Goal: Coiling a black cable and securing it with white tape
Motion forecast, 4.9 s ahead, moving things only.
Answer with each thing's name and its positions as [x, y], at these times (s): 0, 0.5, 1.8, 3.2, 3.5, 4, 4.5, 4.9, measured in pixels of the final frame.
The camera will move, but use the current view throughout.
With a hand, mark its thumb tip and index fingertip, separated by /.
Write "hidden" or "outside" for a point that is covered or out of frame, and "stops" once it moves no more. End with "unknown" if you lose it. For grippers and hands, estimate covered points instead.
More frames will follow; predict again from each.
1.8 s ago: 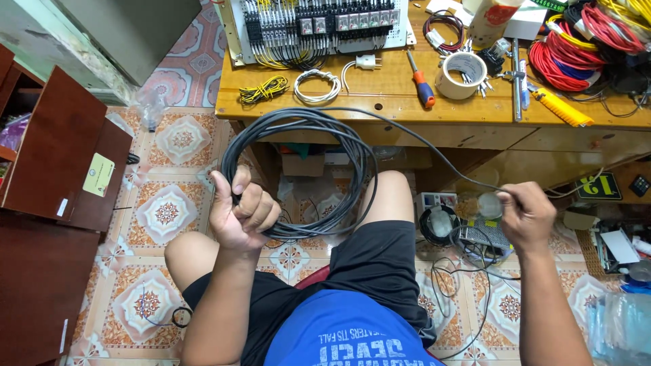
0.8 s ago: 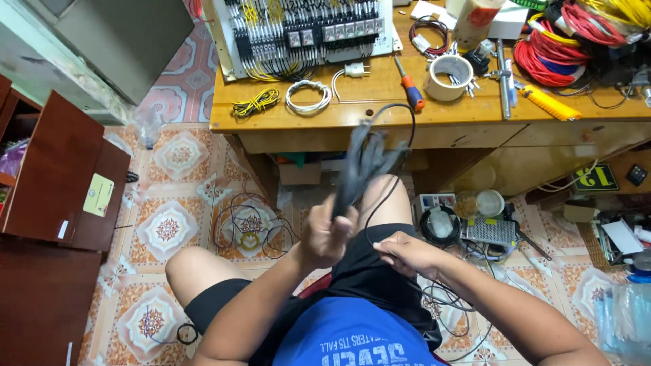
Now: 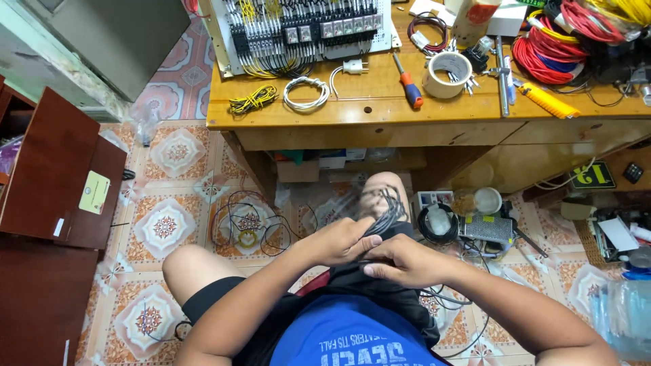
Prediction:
coiled black cable: [374, 213] [339, 184] [342, 197] [352, 232] [343, 237] [352, 216] [346, 210] [323, 194]
left hand: [378, 239]/[367, 237] [356, 214]/[342, 213] [345, 218]/[335, 213] [310, 212]/[318, 224] [304, 209]/[314, 216] [304, 218]/[333, 227] [330, 219]/[320, 241] [297, 209]/[293, 232]
right hand: [366, 269]/[381, 274] [407, 283]/[427, 283] [490, 199]/[491, 195] [374, 274]/[354, 251] [342, 286]/[344, 271] [344, 279]/[349, 268] [369, 196]/[354, 192] [368, 238]/[363, 232]

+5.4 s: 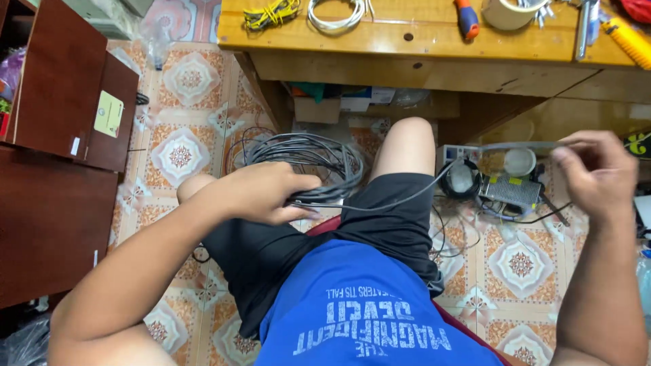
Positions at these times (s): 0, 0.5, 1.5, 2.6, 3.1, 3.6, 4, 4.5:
coiled black cable: [307, 168] [373, 219] [373, 193] [407, 143] [387, 151] [404, 135] [399, 139] [376, 151]
left hand: [314, 220]/[310, 199] [349, 263]/[354, 270] [374, 235]/[400, 208] [387, 153]/[392, 162] [355, 163]/[362, 164] [386, 175]/[393, 178] [373, 178]/[382, 176] [320, 174]/[333, 187]
right hand: [557, 150]/[568, 142] [441, 144]/[442, 132] [379, 236]/[382, 244] [370, 198]/[382, 199] [470, 146]/[473, 135] [406, 143]/[412, 136] [375, 164]/[387, 142] [441, 148]/[466, 88]

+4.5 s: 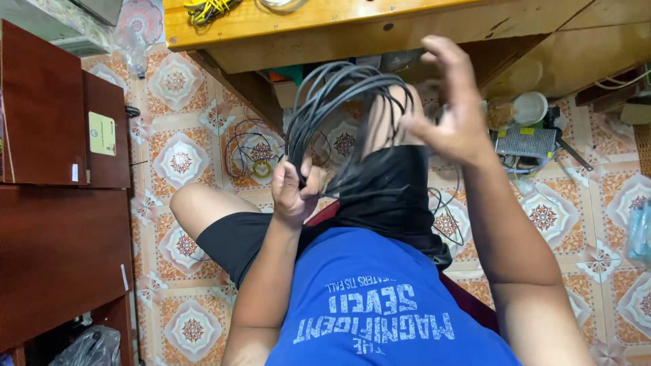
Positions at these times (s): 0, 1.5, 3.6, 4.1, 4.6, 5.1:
coiled black cable: [346, 130] [333, 143] hidden hidden [315, 164] [284, 73]
left hand: [290, 166]/[308, 176] [286, 145]/[306, 154] unknown
right hand: [402, 118]/[423, 42] [349, 175]/[354, 170] outside unknown

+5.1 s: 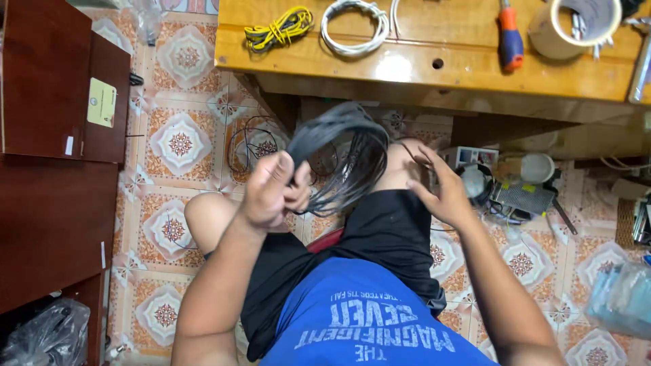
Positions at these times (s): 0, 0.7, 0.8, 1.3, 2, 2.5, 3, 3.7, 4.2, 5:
coiled black cable: [338, 158] [311, 175] [311, 184] [319, 173] [367, 140] [318, 132] [404, 156] [392, 211] [398, 205] [320, 172]
left hand: [285, 155]/[300, 185] [218, 210]/[253, 239] [214, 215]/[250, 244] [247, 205]/[278, 224] [260, 176]/[298, 201] [239, 179]/[277, 190] [427, 246]/[409, 220] [417, 246]/[404, 238] [352, 205]/[347, 219] [228, 212]/[253, 228]
right hand: [410, 188]/[419, 149] [550, 173]/[546, 175] [553, 188]/[549, 185] [545, 191]/[534, 194] [427, 286]/[421, 291] [511, 208]/[500, 201] [417, 251]/[416, 262] [448, 271]/[443, 268] [480, 186]/[486, 191] [469, 215]/[464, 218]

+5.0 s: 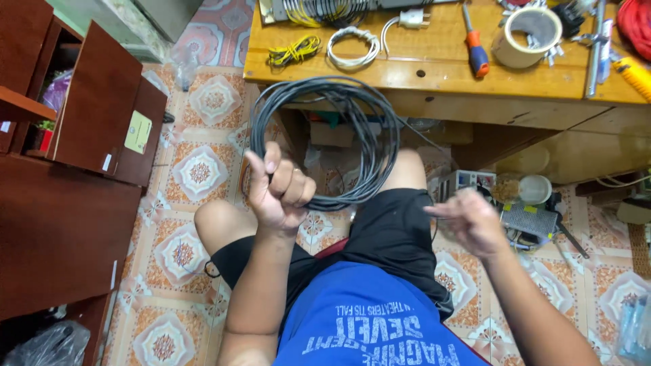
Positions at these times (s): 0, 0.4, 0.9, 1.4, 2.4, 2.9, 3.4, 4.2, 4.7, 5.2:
coiled black cable: [325, 142] [328, 135] [353, 142] [376, 145] [389, 149] [378, 165] [377, 164] [377, 216] [390, 234] [382, 247]
left hand: [249, 154]/[268, 169] [242, 163]/[265, 177] [282, 169]/[303, 189] [335, 166]/[346, 183] [385, 225]/[369, 196] [388, 211]/[380, 201] [399, 215]/[385, 203] [376, 225]/[357, 253] [380, 223]/[368, 222] [371, 256]/[373, 263]
right hand: [461, 198]/[456, 201] [455, 216]/[448, 208] [413, 194]/[364, 154] [397, 180]/[384, 187] [426, 161]/[418, 187] [412, 150]/[388, 172] [418, 164]/[409, 190] [383, 238]/[363, 196] [414, 216]/[395, 204] [388, 253]/[402, 229]

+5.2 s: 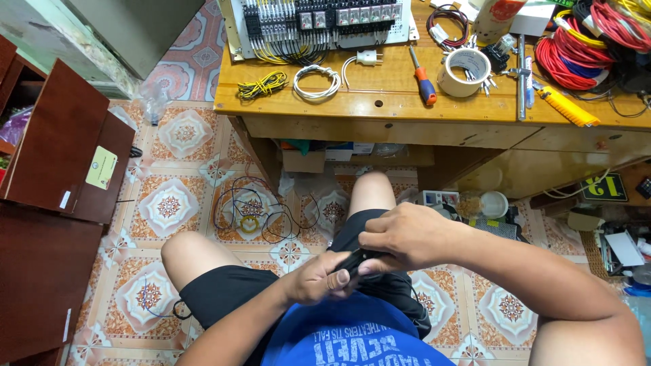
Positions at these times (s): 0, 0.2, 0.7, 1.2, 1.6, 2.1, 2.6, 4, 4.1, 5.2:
coiled black cable: [358, 266] [353, 274] [307, 195] [195, 153] [223, 141] [354, 172] [359, 179] [355, 200] [354, 202] [364, 233]
left hand: [347, 276]/[350, 284] [347, 271]/[345, 298] [262, 221]/[280, 245] [110, 217]/[144, 242] [134, 199]/[171, 223] [304, 185]/[319, 206] [312, 207]/[345, 207] [294, 210]/[298, 237] [295, 210]/[297, 237] [339, 235]/[329, 252]
right hand: [363, 271]/[375, 247] [359, 273]/[377, 251] [369, 199]/[372, 165] [416, 262]/[421, 274] [476, 253]/[476, 253] [429, 183]/[416, 182] [342, 220]/[335, 232] [385, 189]/[381, 151] [385, 186]/[379, 168] [382, 193]/[393, 193]

